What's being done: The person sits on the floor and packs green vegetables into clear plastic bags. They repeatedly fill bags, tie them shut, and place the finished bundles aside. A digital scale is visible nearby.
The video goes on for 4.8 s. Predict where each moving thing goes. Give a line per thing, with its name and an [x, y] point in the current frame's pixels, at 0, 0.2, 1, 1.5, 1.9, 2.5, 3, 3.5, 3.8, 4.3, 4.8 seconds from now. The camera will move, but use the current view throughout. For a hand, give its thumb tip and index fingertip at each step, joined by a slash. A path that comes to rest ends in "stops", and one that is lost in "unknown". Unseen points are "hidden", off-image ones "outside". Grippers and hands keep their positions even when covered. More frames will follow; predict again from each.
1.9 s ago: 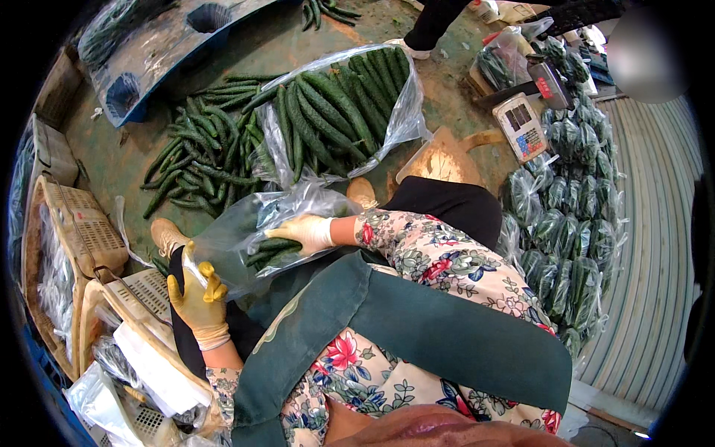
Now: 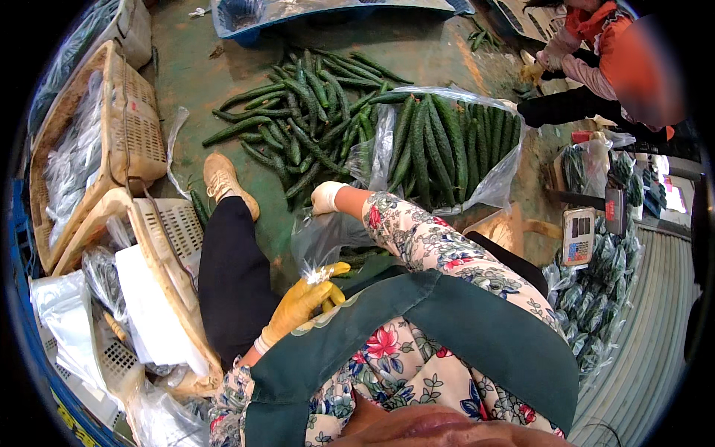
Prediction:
clear plastic bag of cucumbers: [341, 246] [338, 234] [330, 228] [322, 218] [325, 221] [339, 242] [354, 271] [377, 261] [397, 273] [411, 269] [407, 249]
pair of curved cucumbers: hidden hidden hidden hidden [305, 107] [354, 131] [393, 250] hidden hidden hidden hidden
left hand: [327, 282]/[343, 271] [324, 282]/[341, 270] [323, 280]/[340, 266] [303, 270]/[322, 259] [307, 271]/[325, 260] [313, 275]/[331, 246] [257, 244]/[286, 221] [306, 307]/[347, 275] [306, 310]/[371, 270] [309, 266]/[356, 272] [330, 265]/[352, 225]
right hand: [319, 213]/[320, 208] [314, 204]/[318, 204] [342, 108]/[352, 98] [296, 123]/[315, 86] [320, 128]/[313, 110] [367, 151]/[348, 145] [430, 280]/[402, 255] [423, 236]/[430, 215] [467, 260]/[467, 223] [450, 170]/[447, 164] [461, 168]/[472, 157]

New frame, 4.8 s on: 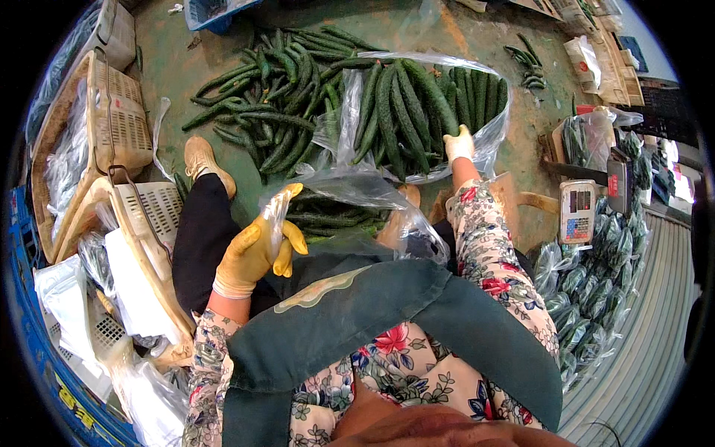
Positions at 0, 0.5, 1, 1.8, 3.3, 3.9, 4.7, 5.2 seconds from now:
clear plastic bag of cucumbers: [346, 212] [345, 211] [349, 222] [333, 237] [337, 218] [332, 213] stops
pair of large cucumbers: [430, 96] [429, 99] [485, 93] [378, 190] hidden hidden hidden hidden
long light-green cucumber: hidden hidden [386, 117] [386, 117] [386, 117] [386, 117] [384, 102] [403, 99]
left hand: [252, 226]/[296, 191] [256, 222]/[300, 189] [252, 215]/[297, 181] [232, 225]/[288, 200] [259, 230]/[309, 200] stops
right hand: [444, 135]/[458, 124] [408, 136]/[430, 105] [493, 122]/[470, 104] [421, 238]/[395, 204] [431, 115]/[440, 110] [433, 116]/[423, 120] [371, 129]/[383, 133] [413, 119]/[407, 125]

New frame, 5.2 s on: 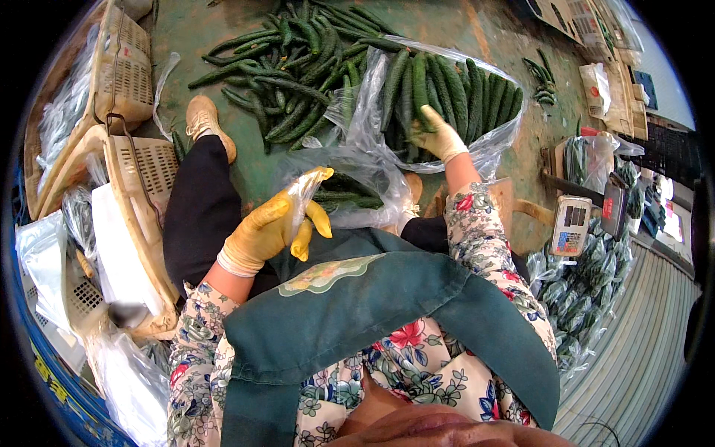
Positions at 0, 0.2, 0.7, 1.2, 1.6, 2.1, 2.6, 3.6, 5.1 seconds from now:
clear plastic bag of cucumbers: [349, 190] [351, 187] [343, 183] [349, 176] [347, 172] [347, 178] [343, 198] [326, 209] [347, 209]
long light-green cucumber: [420, 89] [410, 100] [410, 100] [410, 100] [410, 100] [410, 100] [378, 80] [371, 69] [371, 69]
dark green cucumber: hidden [426, 104] [426, 101] [425, 101] [423, 102] [426, 98] [421, 130] [322, 187] hidden
left hand: [278, 199]/[328, 174] [278, 197]/[328, 174] [264, 193]/[316, 165] [261, 195]/[315, 166] [265, 196]/[318, 167] [270, 191]/[321, 166] [261, 188]/[314, 163] [252, 214]/[305, 193] [267, 212]/[305, 191]
right hand: [427, 109]/[419, 115] [417, 136]/[422, 125] [425, 126]/[427, 124] [423, 125]/[425, 128] [421, 122]/[427, 128] [417, 131]/[428, 125] [433, 163]/[441, 142] [357, 210]/[338, 185] [447, 184]/[446, 177]

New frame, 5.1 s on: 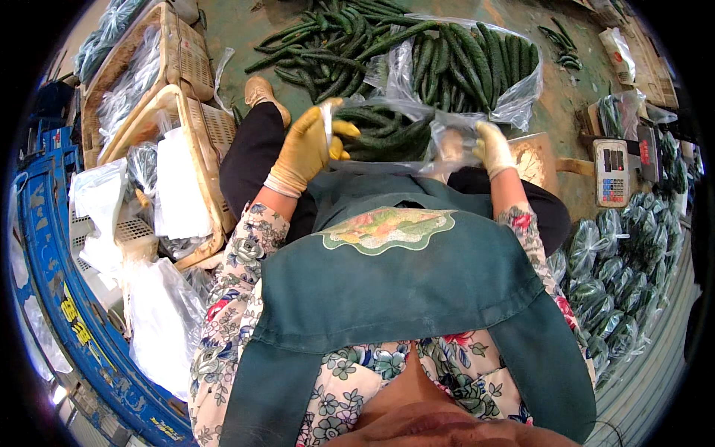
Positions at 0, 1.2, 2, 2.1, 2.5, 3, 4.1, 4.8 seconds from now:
clear plastic bag of cucumbers: [385, 134] [394, 118] [378, 94] [375, 94] [382, 105] [390, 122] [381, 91] [380, 102]
dark curved cucumber: hidden hidden [464, 99] [463, 98] [488, 69] [392, 101] hidden hidden
left hand: [312, 106]/[344, 101] [301, 132]/[348, 135] [288, 112]/[334, 108] [291, 111]/[335, 108] [292, 111]/[334, 99] [297, 123]/[344, 106] [304, 120]/[351, 109] [298, 121]/[345, 105]
right hand: [477, 121]/[478, 121] [439, 65]/[429, 73] [457, 89]/[464, 87] [457, 92]/[467, 88] [505, 72]/[503, 70] [434, 101]/[425, 96] [470, 66]/[460, 78] [472, 69]/[472, 67]

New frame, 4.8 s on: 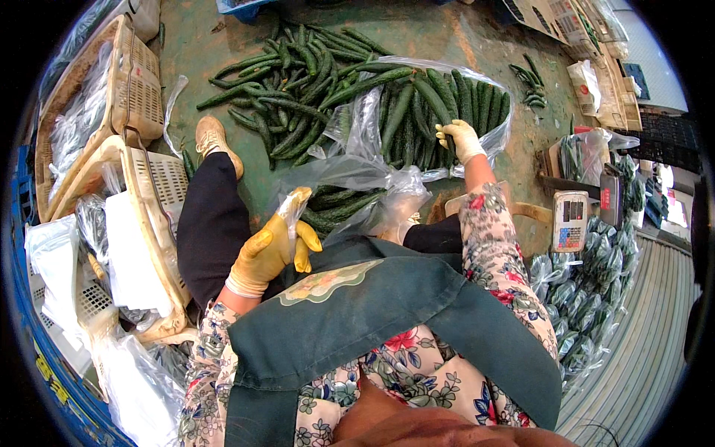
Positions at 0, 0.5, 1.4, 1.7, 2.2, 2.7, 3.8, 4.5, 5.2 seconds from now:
clear plastic bag of cucumbers: [349, 201] [336, 199] [365, 202] [445, 204] [516, 240] [492, 236] [507, 230] [497, 239] [503, 246]
medium green cucumber: [433, 102] [319, 205] hidden hidden hidden hidden hidden hidden hidden
left hand: [259, 234]/[307, 193] [261, 227]/[303, 187] [295, 157]/[369, 183] [574, 163]/[551, 225] [567, 218]/[556, 231] [560, 224]/[550, 229] [582, 205]/[573, 210] [544, 215]/[536, 214] [543, 216]/[535, 216]
right hand: [441, 125]/[440, 122] [349, 208]/[341, 193] [511, 203]/[502, 194] [585, 233]/[580, 220] [560, 289]/[560, 284] [495, 252]/[497, 248] [535, 275]/[543, 271] [510, 259]/[517, 251] [529, 275]/[536, 268]

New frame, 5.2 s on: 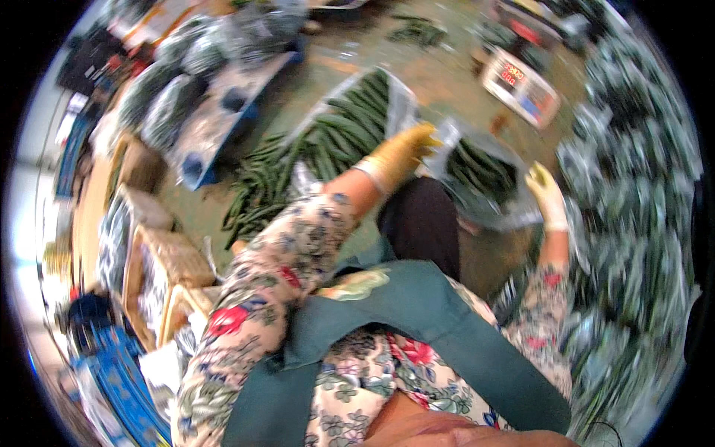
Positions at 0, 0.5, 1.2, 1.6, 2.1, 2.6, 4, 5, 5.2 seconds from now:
clear plastic bag of cucumbers: [483, 177] [478, 175] [470, 161] stops
left hand: [419, 129]/[433, 133] [404, 133]/[415, 133] [360, 174]/[372, 174] [291, 240]/[306, 240] [301, 237]/[314, 234] stops
right hand: [524, 178]/[532, 163] [545, 191]/[550, 182] [533, 188]/[536, 171] [423, 143]/[414, 126] [353, 157]/[356, 158] [350, 189]/[359, 197] [358, 164]/[368, 162] [348, 171]/[360, 169] [340, 174]/[354, 169]

